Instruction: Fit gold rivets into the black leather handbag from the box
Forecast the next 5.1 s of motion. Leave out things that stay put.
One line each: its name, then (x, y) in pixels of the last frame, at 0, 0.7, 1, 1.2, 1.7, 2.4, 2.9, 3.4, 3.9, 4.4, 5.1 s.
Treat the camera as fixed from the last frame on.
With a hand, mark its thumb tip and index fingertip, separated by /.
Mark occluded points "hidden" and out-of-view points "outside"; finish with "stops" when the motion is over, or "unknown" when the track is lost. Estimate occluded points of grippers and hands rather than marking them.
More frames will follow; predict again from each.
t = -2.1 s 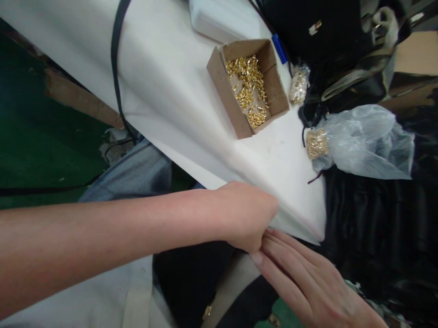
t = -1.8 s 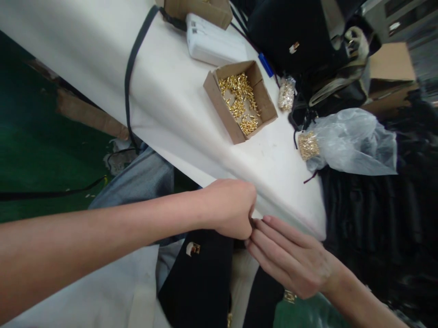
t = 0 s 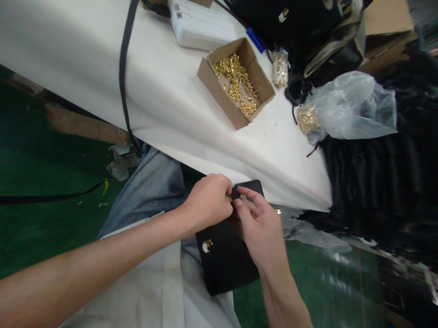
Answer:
left hand: (226, 201)/(229, 204) (225, 199)/(222, 207) (224, 201)/(224, 203) (223, 200)/(221, 205) (224, 198)/(223, 205) (223, 201)/(220, 207) (227, 205)/(229, 203) unknown
right hand: (235, 197)/(237, 189) (228, 204)/(233, 189) (227, 203)/(232, 190) (229, 205)/(231, 189) (231, 202)/(232, 185) (232, 209)/(232, 182) (232, 212)/(235, 185) (233, 211)/(233, 187) (234, 215)/(231, 192) stops

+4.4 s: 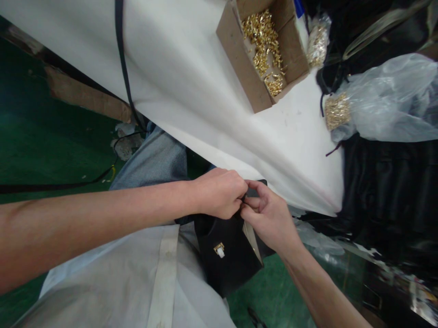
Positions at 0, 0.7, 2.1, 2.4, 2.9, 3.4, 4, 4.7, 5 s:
black leather handbag with gold clasp: (231, 240) (231, 238) (228, 245) (229, 247) (228, 252) (228, 255) (225, 254) (227, 256) (226, 258)
left hand: (235, 201)/(231, 205) (233, 199)/(230, 204) (226, 204)/(225, 210) (229, 206)/(227, 212) (228, 212)/(226, 215) (225, 213)/(220, 222) (222, 213)/(218, 221) (219, 214)/(215, 222) (221, 218)/(216, 224)
right hand: (241, 210)/(236, 187) (239, 208)/(234, 186) (233, 213)/(230, 191) (234, 217)/(232, 194) (232, 219)/(231, 194) (228, 220)/(228, 197) (226, 223)/(226, 200) (225, 226)/(225, 203) (227, 228)/(227, 205)

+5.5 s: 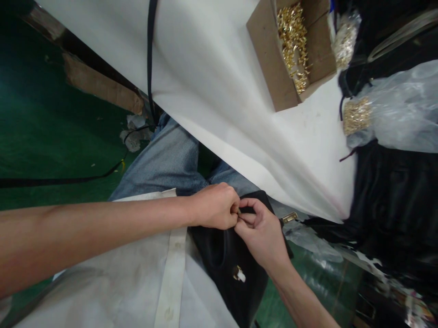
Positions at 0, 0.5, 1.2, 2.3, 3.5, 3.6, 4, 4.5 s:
right hand: (235, 225)/(237, 208) (231, 224)/(233, 205) (231, 220)/(234, 202) (230, 231)/(235, 219) (237, 227)/(238, 221) (238, 226)/(237, 219) (237, 228)/(237, 217) (235, 226)/(239, 216)

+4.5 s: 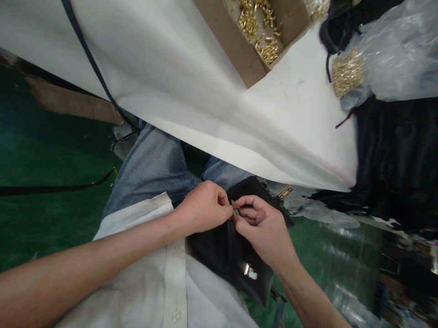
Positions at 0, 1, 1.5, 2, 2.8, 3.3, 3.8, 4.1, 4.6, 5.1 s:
black leather handbag with gold clasp: (237, 244) (240, 245) (238, 245) (244, 249) (242, 253) (238, 254) (237, 248) (240, 246) stops
left hand: (226, 211)/(227, 218) (224, 228)/(226, 223) (219, 222)/(220, 231) (223, 231)/(241, 207) (225, 216)/(216, 228) (212, 219)/(212, 228) (213, 210)/(212, 222) (214, 213)/(215, 222) (213, 215)/(217, 221) (216, 211)/(220, 216)
right hand: (231, 218)/(235, 207) (235, 218)/(229, 212) (235, 225)/(233, 219) (234, 220)/(233, 206) (231, 221)/(223, 208) (229, 219)/(216, 206) (228, 214)/(222, 200) (229, 216)/(224, 209) (231, 213)/(223, 202) (233, 213)/(224, 203)

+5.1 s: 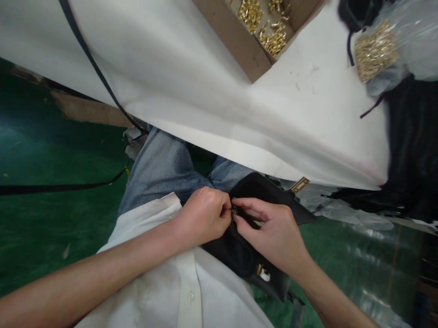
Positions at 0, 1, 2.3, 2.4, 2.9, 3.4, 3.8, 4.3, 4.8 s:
left hand: (223, 212)/(227, 218) (224, 209)/(226, 218) (221, 210)/(225, 214) (221, 211)/(224, 215) (224, 212)/(224, 215) (227, 213)/(225, 215) (227, 209)/(228, 210) (227, 226)/(239, 211) (225, 214)/(230, 226)

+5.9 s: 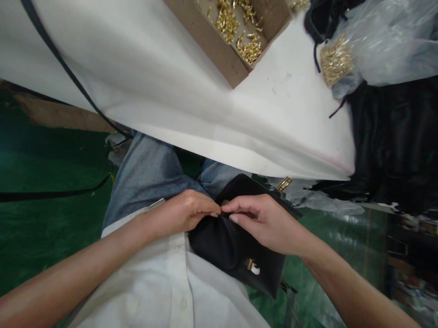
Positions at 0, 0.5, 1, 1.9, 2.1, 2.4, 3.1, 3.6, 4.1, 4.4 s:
black leather handbag with gold clasp: (241, 240) (241, 239) (241, 241) (243, 246) (241, 246) (238, 231) (241, 227) (243, 222) (246, 241) (219, 256)
left hand: (214, 210)/(221, 222) (213, 211)/(220, 221) (214, 214)/(221, 223) (220, 218)/(227, 226) (219, 223)/(229, 227) (222, 246)/(222, 194) (272, 162)/(243, 152) (247, 183)/(238, 151) (218, 143)/(228, 166) (224, 153)/(227, 182)
right hand: (231, 216)/(219, 215) (226, 216)/(224, 213) (227, 219)/(224, 214) (234, 220)/(228, 215) (232, 218)/(228, 215) (245, 206)/(245, 201) (280, 211)/(286, 193) (267, 190)/(270, 179) (255, 199)/(238, 154) (267, 204)/(268, 178)

